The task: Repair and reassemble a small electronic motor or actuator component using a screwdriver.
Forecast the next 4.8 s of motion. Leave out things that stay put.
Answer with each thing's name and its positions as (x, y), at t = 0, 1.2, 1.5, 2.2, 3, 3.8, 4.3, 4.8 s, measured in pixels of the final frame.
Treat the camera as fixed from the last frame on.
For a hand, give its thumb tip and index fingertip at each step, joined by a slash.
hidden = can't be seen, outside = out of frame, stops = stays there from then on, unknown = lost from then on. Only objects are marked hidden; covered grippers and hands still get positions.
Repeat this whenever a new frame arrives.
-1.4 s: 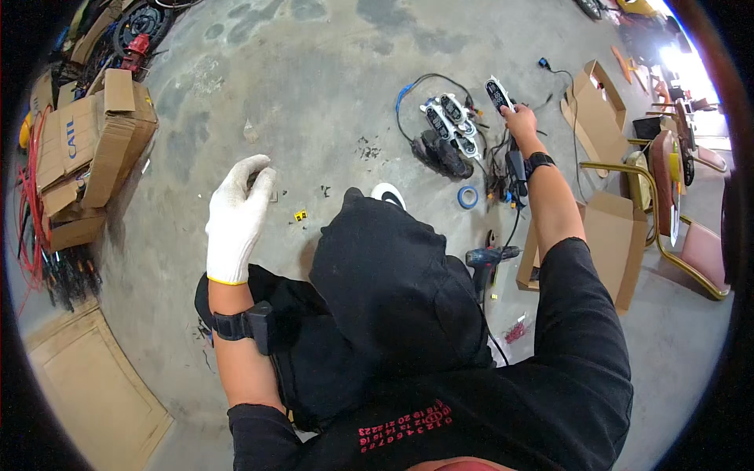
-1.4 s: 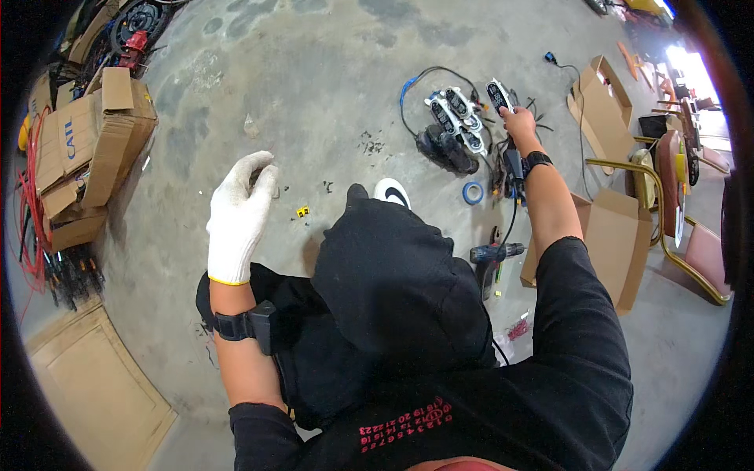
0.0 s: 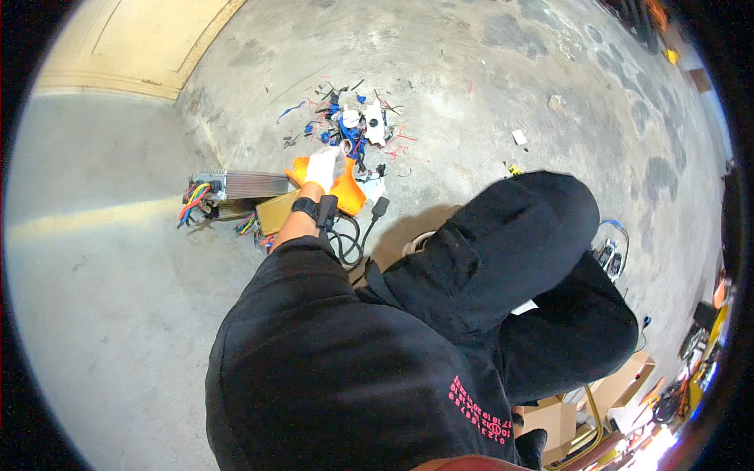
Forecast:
black oval module with white bracket and short cable: (375, 122) (360, 115) (360, 114) (332, 112) (665, 133) (622, 204) (605, 177) (602, 172)
screwdriver with black and red handle: hidden hidden hidden hidden (674, 377) (611, 239) (625, 218) (630, 222)
left hand: (339, 148)/(343, 153) (374, 126)/(360, 105) (374, 128)/(359, 106) (341, 119)/(337, 119) (631, 131)/(634, 82) (608, 156)/(614, 189) (589, 137)/(599, 168) (587, 134)/(594, 161)

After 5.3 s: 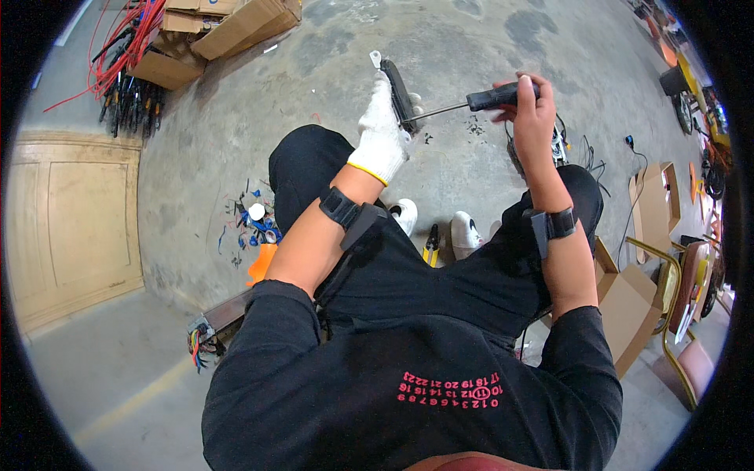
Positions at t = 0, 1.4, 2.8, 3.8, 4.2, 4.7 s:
screwdriver with black and red handle: (477, 101) (472, 109) (467, 116) (468, 116) (462, 115) (465, 106)
right hand: (517, 80)/(518, 72) (512, 98)/(506, 81) (503, 97)/(497, 94) (498, 96)/(494, 99) (495, 93)/(490, 95) (497, 94)/(494, 76)

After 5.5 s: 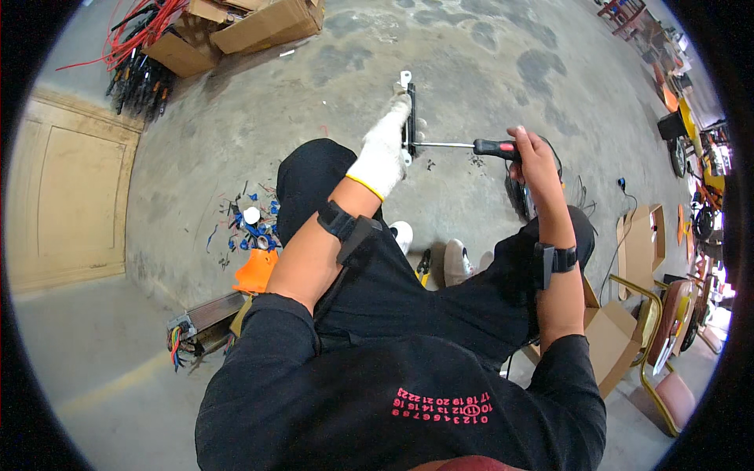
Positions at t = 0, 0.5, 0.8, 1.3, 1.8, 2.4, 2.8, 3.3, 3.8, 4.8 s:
black oval module with white bracket and short cable: (410, 118) (412, 116) (411, 119) (415, 120) (422, 124) (423, 127) (426, 129) stops
screwdriver with black and red handle: (479, 147) (480, 144) (478, 147) (499, 142) (490, 147) (441, 167) (443, 166) (447, 167) (447, 170) (454, 167)
left hand: (402, 99)/(409, 105) (403, 100)/(412, 105) (402, 101)/(411, 106) (405, 100)/(415, 108) (418, 104)/(422, 109) (423, 106)/(429, 105) (431, 111)/(434, 111) stops
right hand: (516, 137)/(512, 129) (522, 132)/(514, 119) (517, 137)/(509, 126) (545, 124)/(537, 117) (464, 136)/(468, 130) (426, 161)/(429, 154) (426, 161)/(430, 156) (429, 164)/(432, 157) stops

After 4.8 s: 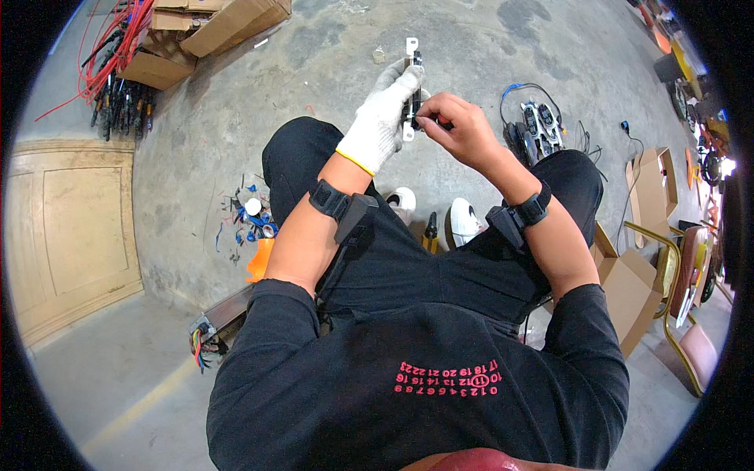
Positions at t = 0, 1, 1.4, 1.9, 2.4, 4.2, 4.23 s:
black oval module with white bracket and short cable: (413, 92) (411, 92) (405, 97) (403, 97) (401, 86) (411, 72) (411, 72)
screwdriver with black and red handle: (443, 124) (437, 128) (432, 131) (429, 128) (426, 125) (447, 161) (447, 162)
left hand: (413, 72)/(418, 71) (409, 72)/(415, 73) (408, 72)/(415, 69) (400, 76)/(407, 80) (400, 72)/(394, 62) (430, 96)/(391, 44) (429, 95)/(391, 44)

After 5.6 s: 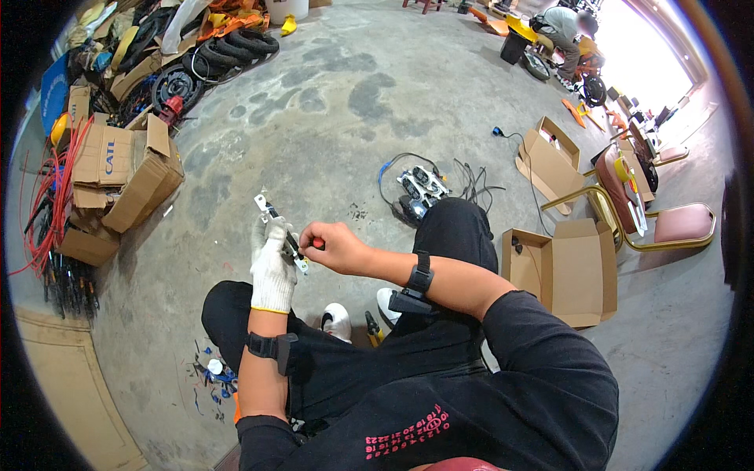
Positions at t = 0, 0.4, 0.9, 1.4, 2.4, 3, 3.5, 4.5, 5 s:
black oval module with white bracket and short cable: (284, 234) (294, 242) (296, 241) (298, 242) (300, 241) (299, 242) (295, 257) (336, 259) (333, 160)
screwdriver with black and red handle: (318, 244) (315, 256) (317, 250) (316, 254) (314, 257) (320, 252) (318, 279) (398, 303) (376, 178)
left hand: (275, 221)/(271, 216) (284, 223)/(298, 232) (288, 223)/(301, 231) (288, 222)/(303, 233) (293, 224)/(304, 235) (292, 223)/(305, 233) (280, 239)/(300, 246) (324, 236)/(331, 226) (329, 138)/(339, 155)
right hand: (305, 251)/(305, 245) (308, 260)/(306, 253) (304, 261)/(300, 250) (305, 264)/(301, 252) (309, 266)/(303, 256) (307, 265)/(302, 251) (303, 292)/(296, 275) (362, 314)/(355, 303) (345, 191)/(336, 173)

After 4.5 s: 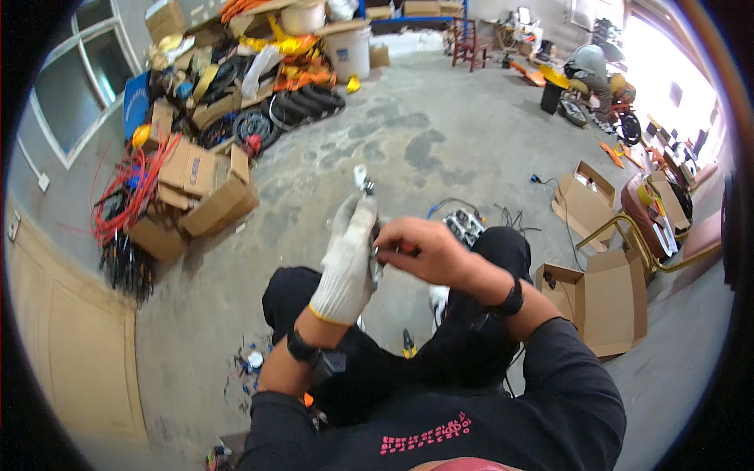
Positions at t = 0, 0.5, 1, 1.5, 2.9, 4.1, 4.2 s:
black oval module with white bracket and short cable: (372, 224) (378, 176) (356, 140) (372, 160) (384, 164) stops
screwdriver with black and red handle: (406, 250) (403, 185) (388, 171) (391, 164) (404, 173) stops
left hand: (366, 204)/(372, 206) (376, 161)/(383, 174) (363, 148)/(363, 154) (370, 166)/(368, 147) (383, 164)/(378, 160) (383, 171)/(383, 154) (383, 170)/(383, 149)
right hand: (383, 257)/(379, 243) (384, 194)/(379, 182) (374, 177)/(371, 168) (374, 169)/(375, 164) (387, 175)/(388, 170) stops

